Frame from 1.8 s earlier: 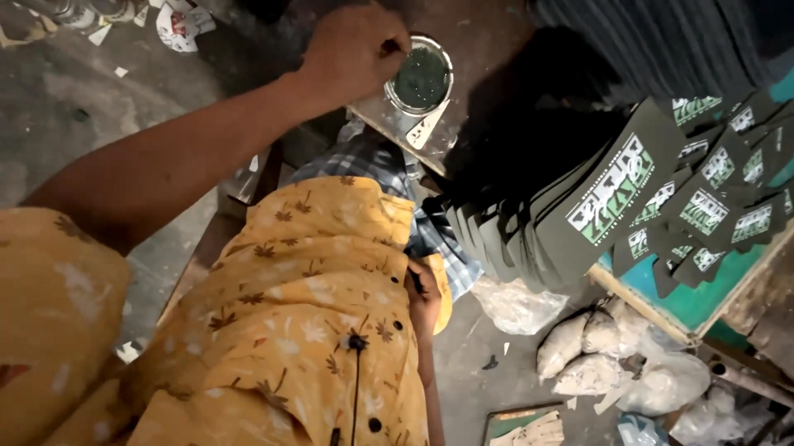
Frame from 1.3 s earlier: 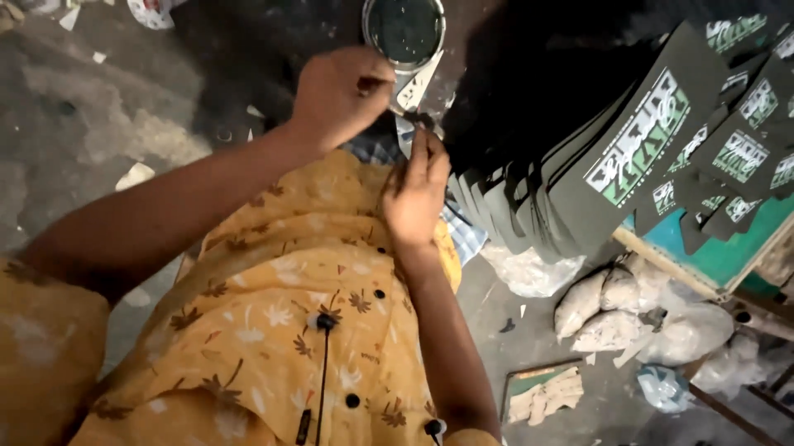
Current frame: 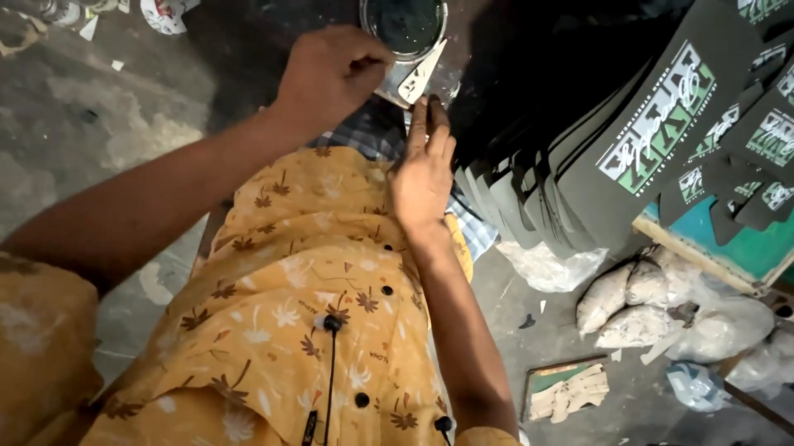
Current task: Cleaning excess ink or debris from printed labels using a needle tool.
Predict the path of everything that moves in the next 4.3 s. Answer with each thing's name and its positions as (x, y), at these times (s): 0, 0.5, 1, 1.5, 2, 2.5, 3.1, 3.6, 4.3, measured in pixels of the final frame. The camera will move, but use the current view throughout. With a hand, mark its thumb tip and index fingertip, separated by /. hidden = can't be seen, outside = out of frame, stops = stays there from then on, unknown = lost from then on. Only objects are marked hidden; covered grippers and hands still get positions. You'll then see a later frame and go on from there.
thin needle tool: (395, 62) (403, 73) (406, 75) (405, 78) (436, 88) (650, 180) (634, 193) (634, 198) (589, 182)
dark label with green and white print: (658, 118) (658, 118) (658, 118) (658, 118) (658, 118) (658, 118) (749, 224) (724, 195) outside
left hand: (386, 70)/(387, 61) (398, 70)/(392, 66) (397, 71)/(393, 71) (396, 75)/(392, 73) (424, 94)/(416, 89) (643, 181)/(634, 169) (621, 204)/(615, 190) (615, 211)/(614, 200) (571, 184)/(567, 170)
right hand: (394, 163)/(423, 99) (395, 158)/(416, 96) (393, 157)/(415, 94) (405, 159)/(415, 95) (450, 268)/(448, 239) (612, 228)/(657, 207) (611, 252)/(678, 234) (617, 209)/(659, 194) (720, 277)/outside

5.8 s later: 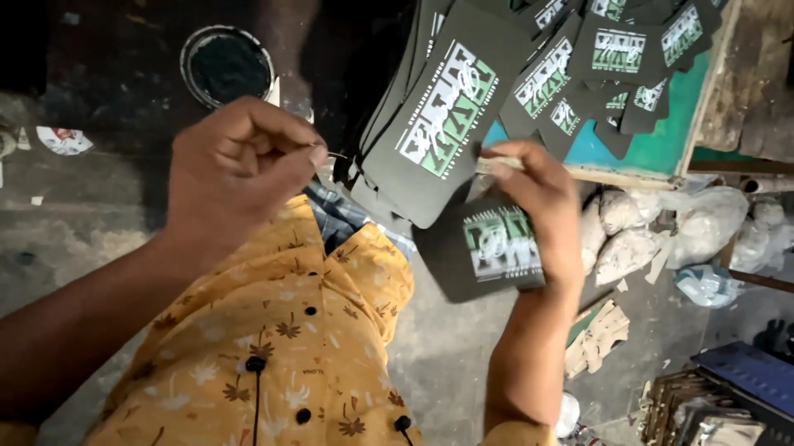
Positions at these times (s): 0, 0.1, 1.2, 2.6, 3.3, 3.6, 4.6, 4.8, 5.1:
thin needle tool: (334, 154) (329, 152) (300, 142) (298, 138) (288, 138) (290, 141) (418, 144) (432, 137) (442, 137)
dark label with green and white print: (499, 244) (495, 204) (599, 133) (586, 78) (655, 99) (474, 153) (471, 142) (462, 146) (463, 145)
dark label with green and white print: (447, 109) (452, 107) (484, 103) (474, 76) (442, 76) stops
left hand: (315, 152)/(305, 143) (310, 150)/(300, 141) (286, 138)/(278, 133) (281, 138)/(272, 130) (275, 135)/(266, 131) (277, 137)/(268, 130) (403, 141)/(393, 139) (421, 134)/(414, 135) (435, 141)/(421, 137)
right hand: (501, 162)/(493, 156) (489, 126)/(492, 153) (590, 66)/(590, 59) (594, 12)/(597, 6) (689, 97)/(697, 65) (522, 162)/(557, 113) (489, 170)/(525, 127) (472, 173)/(495, 142) (455, 190)/(488, 151)

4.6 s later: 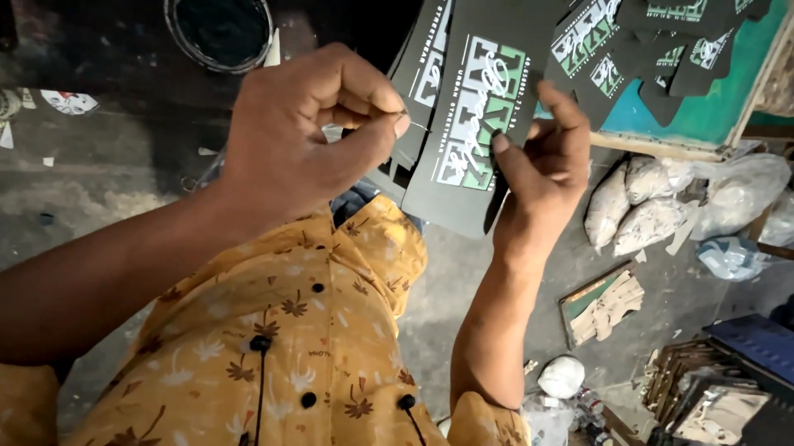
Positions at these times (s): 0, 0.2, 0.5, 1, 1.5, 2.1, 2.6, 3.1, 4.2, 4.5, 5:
thin needle tool: (416, 123) (431, 113) (444, 113) (445, 110) (441, 114) (445, 112) (446, 109) (447, 111) (440, 108) (461, 96) (466, 98)
dark label with green and white print: (481, 115) (471, 120) (472, 119) (469, 122) (469, 125) (471, 123) (470, 122) (470, 125) (465, 133) (458, 140) (459, 139)
left hand: (398, 119)/(385, 117) (418, 110)/(409, 111) (436, 117)/(419, 114) (433, 111)/(422, 108) (436, 114)/(422, 111) (432, 113)/(419, 115) (430, 112)/(418, 112) (436, 113)/(424, 111) (437, 110)/(421, 102) (449, 94)/(437, 90) (444, 96)/(433, 98)
right hand: (502, 147)/(545, 96) (482, 150)/(509, 114) (463, 170)/(501, 125) (461, 173)/(499, 129) (463, 174)/(498, 132) (464, 172)/(500, 127) (466, 172)/(501, 127) (467, 174)/(502, 128) (471, 185)/(511, 141) (461, 194)/(486, 149) (461, 196)/(488, 149)

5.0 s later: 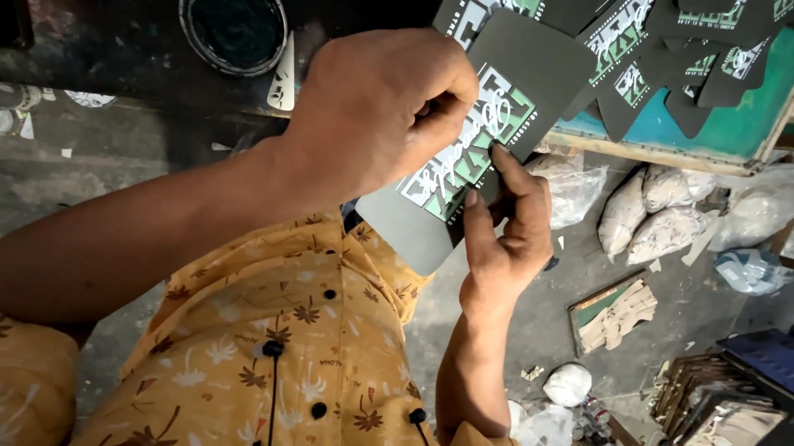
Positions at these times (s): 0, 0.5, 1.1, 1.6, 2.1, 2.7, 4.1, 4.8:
thin needle tool: (479, 102) (482, 99) (512, 106) (512, 104) (477, 95) (424, 127) hidden hidden
dark label with green and white print: (469, 142) (470, 143) (457, 155) (459, 155) (498, 131) (478, 97) (477, 97) (462, 96)
left hand: (455, 99)/(444, 102) (469, 98)/(461, 93) (491, 98)/(481, 99) (488, 102)/(480, 102) (463, 97)/(447, 96) (412, 133)/(394, 132) (186, 8)/(176, 3) (211, 34)/(205, 30)
right hand: (471, 201)/(500, 154) (472, 200)/(500, 154) (465, 202)/(488, 153) (465, 201)/(486, 153) (504, 183)/(530, 145) (455, 174)/(500, 123) (460, 176)/(501, 124) (454, 175)/(488, 125)

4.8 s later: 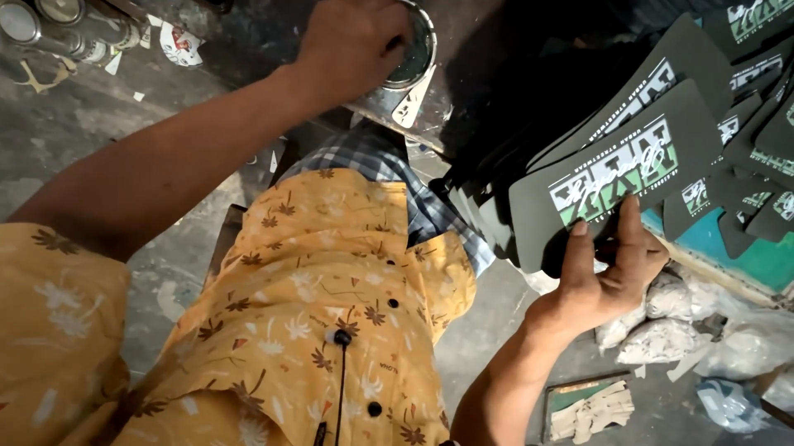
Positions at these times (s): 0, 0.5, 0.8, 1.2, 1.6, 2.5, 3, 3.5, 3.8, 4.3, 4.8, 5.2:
thin needle tool: hidden hidden hidden hidden (472, 75) (603, 190) (600, 189) (600, 191) (601, 195) (604, 194) (607, 181) (606, 183)
dark label with green and white print: (613, 173) (618, 171) (620, 171) (622, 168) (619, 175) (652, 180) (646, 181) stops
left hand: (396, 46)/(396, 41) (398, 46)/(397, 39) (398, 52)/(398, 44) (398, 49)/(401, 41) (457, 59)/(446, 58) (583, 185)/(583, 184) (580, 180)/(585, 181) (584, 184)/(583, 184) (584, 188)/(584, 186) (584, 187)/(584, 187) (592, 175)/(588, 176) (589, 173)/(591, 175)

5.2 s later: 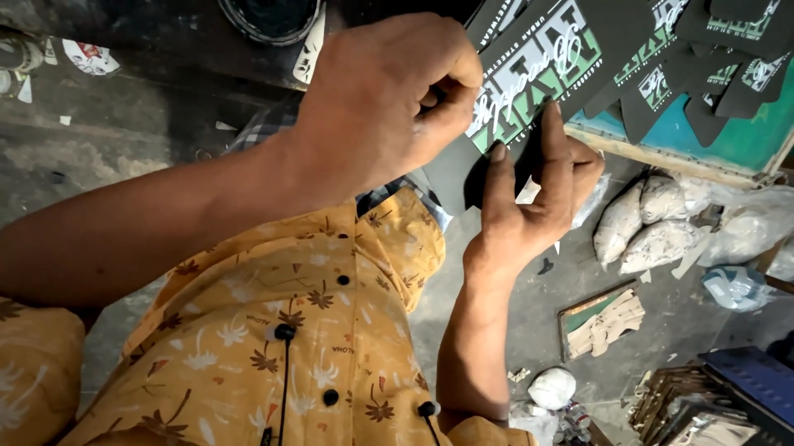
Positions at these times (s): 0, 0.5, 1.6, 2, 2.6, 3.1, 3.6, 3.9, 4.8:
thin needle tool: (483, 92) (484, 89) (485, 79) (473, 88) (400, 66) (380, 65) hidden hidden (516, 99)
dark label with green and white print: (533, 77) (536, 78) (716, 61) (716, 61) (716, 61) (716, 61) (716, 61) (716, 61) hidden
dark label with green and white print: (500, 19) (500, 19) (539, 42) (535, 56) (560, 69) (568, 58) (561, 40) (768, 63) (727, 51)
dark label with green and white print: hidden hidden hidden hidden (494, 80) (494, 80) (494, 80) (494, 80) (531, 112)
left hand: (466, 85)/(457, 86) (469, 87)/(454, 87) (472, 85)/(453, 85) (465, 100)/(451, 90) (373, 61)/(357, 55) (352, 55)/(337, 50) (443, 229)/(442, 221) (468, 256)/(455, 249) (502, 97)/(496, 88)
right hand: (498, 158)/(549, 115) (498, 158)/(549, 115) (547, 156)/(577, 117) (525, 143)/(600, 93) (588, 152)/(620, 121) (595, 150)/(629, 92) (571, 141)/(584, 72) (732, 153)/(744, 56) (501, 191)/(540, 132)

